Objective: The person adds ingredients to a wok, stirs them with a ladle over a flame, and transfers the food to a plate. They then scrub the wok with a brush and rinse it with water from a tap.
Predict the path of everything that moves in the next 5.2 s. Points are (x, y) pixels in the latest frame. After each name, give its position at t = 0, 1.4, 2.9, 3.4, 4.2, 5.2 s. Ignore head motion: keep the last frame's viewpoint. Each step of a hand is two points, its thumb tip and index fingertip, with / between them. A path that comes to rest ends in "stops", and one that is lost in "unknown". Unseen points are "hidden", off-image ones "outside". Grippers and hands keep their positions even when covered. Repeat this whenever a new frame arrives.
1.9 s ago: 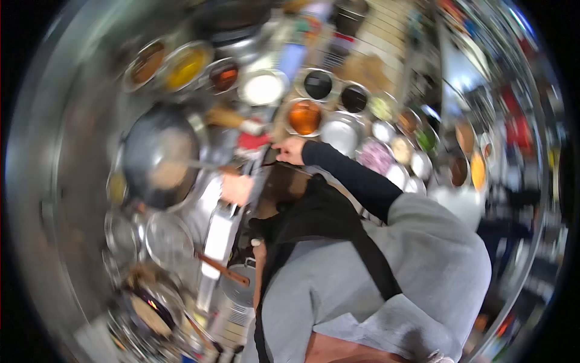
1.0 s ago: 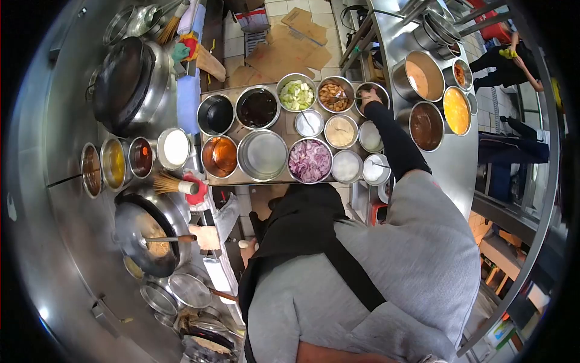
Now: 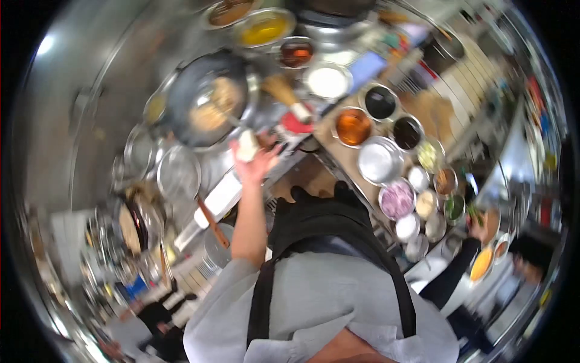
black wok: (208, 100) (208, 100) (208, 100) (208, 100) (213, 119) (202, 121)
long metal ladle with wooden grip: (237, 123) (234, 85) (234, 121) (243, 116) (239, 129) (232, 125)
white bunched cloth: (247, 146) (242, 187) (231, 185) (220, 179) (216, 155) (214, 157)
handful of green vegetables: (474, 216) (204, 99) (204, 99) hidden hidden hidden
stir-fried noodles: (215, 106) (215, 106) (217, 109) (215, 108) (219, 123) (218, 117)
left hand: (231, 143)/(254, 131) (242, 181)/(249, 172) (232, 178)/(236, 174) (205, 172)/(220, 168) (220, 150)/(221, 151) (213, 149)/(215, 149)
right hand: (474, 214)/(476, 210) (260, 115)/(262, 117) (263, 136)/(265, 129) (269, 132)/(266, 122) (274, 138)/(268, 134) (258, 131)/(257, 126)

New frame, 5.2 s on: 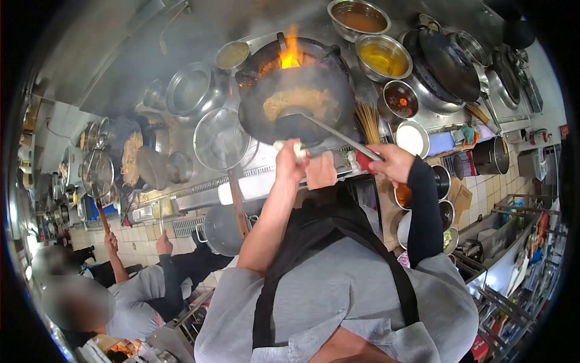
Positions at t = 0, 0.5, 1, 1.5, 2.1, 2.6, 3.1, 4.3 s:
black wok: (296, 104) (294, 93) (293, 85) (293, 85) (295, 89) (300, 105) (300, 116) (294, 90)
long metal ladle with wooden grip: (337, 134) (374, 132) (340, 101) (320, 96) (340, 124) (333, 124) (338, 134) (359, 140)
white bunched cloth: (293, 149) (294, 145) (295, 191) (293, 161) (300, 138) (308, 177) (301, 170) (296, 140)
stir-fried noodles: (299, 104) (294, 96) (294, 87) (290, 90) (299, 97) stops
left hand: (297, 141)/(298, 141) (302, 137)/(302, 139) (298, 181)/(303, 185) (281, 146)/(298, 152) (307, 133)/(307, 135) (318, 170)/(319, 169) (310, 160)/(308, 159) (303, 135)/(302, 136)
right hand: (371, 164)/(365, 155) (417, 168)/(409, 143) (340, 141)/(346, 130) (330, 120)/(329, 121) (372, 160)/(370, 146) (360, 162)/(363, 159) (372, 162)/(371, 153) (401, 179)/(397, 159)

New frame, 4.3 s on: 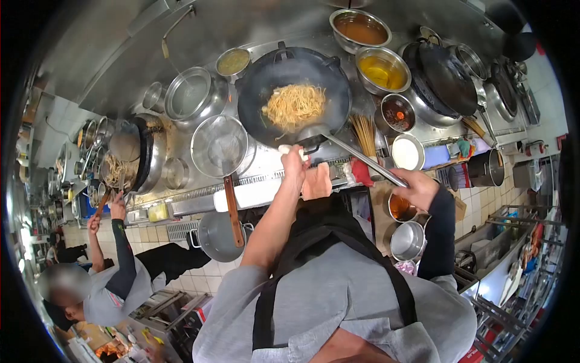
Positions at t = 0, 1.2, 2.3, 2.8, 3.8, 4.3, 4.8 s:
black wok: (294, 102) (295, 97) (296, 115) (297, 122) (293, 108) (291, 99) (291, 99)
long metal ladle with wooden grip: (355, 154) (311, 128) (338, 152) (336, 146) (345, 107) (306, 75) (206, 60)
white bunched cloth: (293, 151) (283, 191) (291, 158) (292, 164) (294, 157) (286, 193) (250, 227)
stir-fried noodles: (295, 106) (299, 97) (293, 120) (293, 120) (293, 107) (290, 102) (290, 102)
left hand: (300, 146)/(299, 147) (283, 182)/(289, 183) (298, 151)/(299, 151) (299, 156)/(299, 158) (299, 151)/(300, 153) (290, 183)/(295, 188) (250, 217)/(257, 219)
right hand: (396, 194)/(392, 174) (337, 152)/(332, 136) (378, 184)/(370, 175) (373, 184)/(367, 171) (370, 165)/(362, 149) (322, 125)/(322, 110) (213, 82)/(218, 84)

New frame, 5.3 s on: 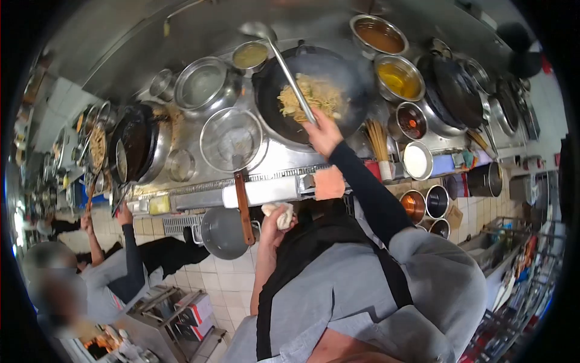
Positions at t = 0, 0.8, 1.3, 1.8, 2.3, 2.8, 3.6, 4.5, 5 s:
black wok: (312, 96) (317, 97) (322, 126) (320, 133) (322, 131) (319, 116) (318, 97) (326, 119) (326, 125)
long metal ladle with wooden grip: (289, 78) (321, 105) (368, 152) (357, 149) (361, 146) (368, 146) (351, 104) (371, 150) (362, 154)
white bunched cloth: (279, 215) (313, 150) (323, 173) (320, 189) (322, 191) (315, 176) (304, 190) (315, 157) (318, 174)
stir-fried noodles: (311, 98) (311, 100) (318, 126) (322, 94) (316, 98) (313, 95) (306, 99) (321, 117) (318, 113)
left hand: (281, 206)/(289, 207) (319, 138)/(323, 144) (330, 162)/(330, 164) (329, 181)/(329, 182) (328, 186)/(333, 184) (323, 171)/(321, 169) (304, 181)/(308, 185) (323, 150)/(322, 151) (323, 166)/(321, 167)
right hand: (303, 124)/(304, 116) (334, 131)/(334, 135) (399, 196)/(392, 185) (386, 189)/(381, 175) (390, 182)/(386, 166) (394, 184)/(393, 166) (348, 132)/(350, 132) (399, 184)/(392, 180) (392, 185)/(386, 173)

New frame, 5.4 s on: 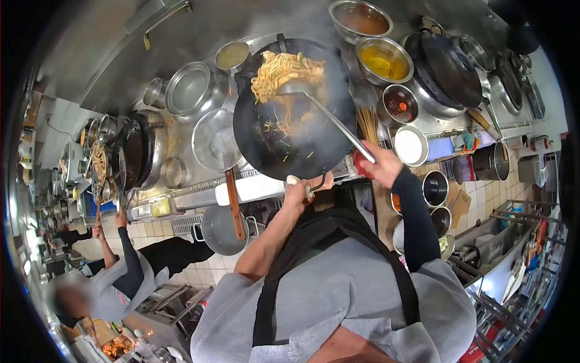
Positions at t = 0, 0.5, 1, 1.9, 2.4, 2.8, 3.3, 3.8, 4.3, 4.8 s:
black wok: (295, 115) (294, 90) (293, 90) (297, 106) (298, 102) (300, 98) (293, 88) (294, 107) (292, 104) (294, 102)
long metal ladle with wooden grip: (334, 120) (341, 112) (329, 95) (334, 131) (338, 130) (370, 142) (326, 114) (329, 143) (330, 144) (329, 134)
white bunched cloth: (299, 185) (292, 143) (286, 167) (298, 159) (298, 158) (293, 152) (295, 141) (293, 152) stops
stir-fried noodles: (287, 76) (291, 92) (290, 92) (301, 104) (299, 93) (305, 98) (291, 94) (292, 113) (290, 107) (292, 105)
left hand: (308, 179)/(307, 179) (296, 133)/(299, 138) (277, 152)/(290, 156) (305, 155)/(304, 156) (304, 155)/(303, 156) (298, 145)/(299, 147) (301, 132)/(300, 135) (299, 146)/(298, 148) stops
right hand: (364, 163)/(363, 143) (359, 152)/(360, 145) (324, 126)/(325, 122) (364, 167)/(364, 168) (362, 159)/(360, 153) (407, 173)/(400, 155) (327, 150)/(328, 147) (353, 175)/(352, 164) (357, 179)/(356, 162) (359, 167)/(357, 152)

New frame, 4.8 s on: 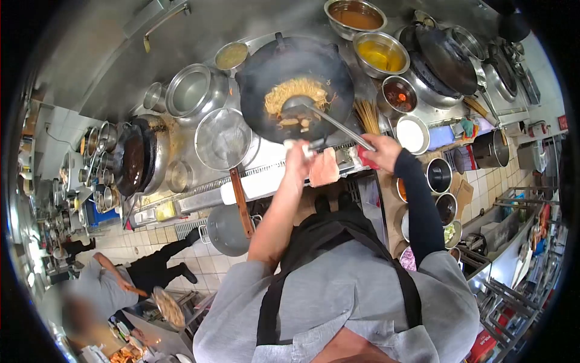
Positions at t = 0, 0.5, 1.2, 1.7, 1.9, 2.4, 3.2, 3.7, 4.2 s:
black wok: (296, 95) (297, 97) (312, 115) (310, 129) (304, 131) (298, 132) (305, 151) (370, 270) (375, 319)
long metal ladle with wooden grip: (334, 123) (335, 115) (343, 136) (344, 144) (331, 166) (316, 176) (322, 222) (352, 346) outside
white bunched cloth: (298, 148) (299, 150) (301, 179) (298, 196) (288, 192) (280, 189) (274, 197) (302, 275) (331, 297)
stir-fried noodles: (295, 98) (298, 89) (311, 105) (307, 108) (308, 121) (300, 129) (314, 164) (383, 325) outside
left hand: (304, 143)/(305, 143) (304, 148)/(303, 148) (313, 178)/(310, 176) (306, 191)/(306, 191) (297, 186)/(299, 188) (289, 187)/(289, 188) (284, 197)/(283, 196) (307, 280)/(310, 278) (332, 303)/(333, 301)
right hand: (366, 154)/(362, 139) (366, 146)/(365, 132) (356, 154)/(350, 156) (357, 184)/(351, 178) (344, 186)/(335, 183) (321, 207)/(314, 197) (328, 248)/(318, 240) (336, 360)/(337, 351) outside

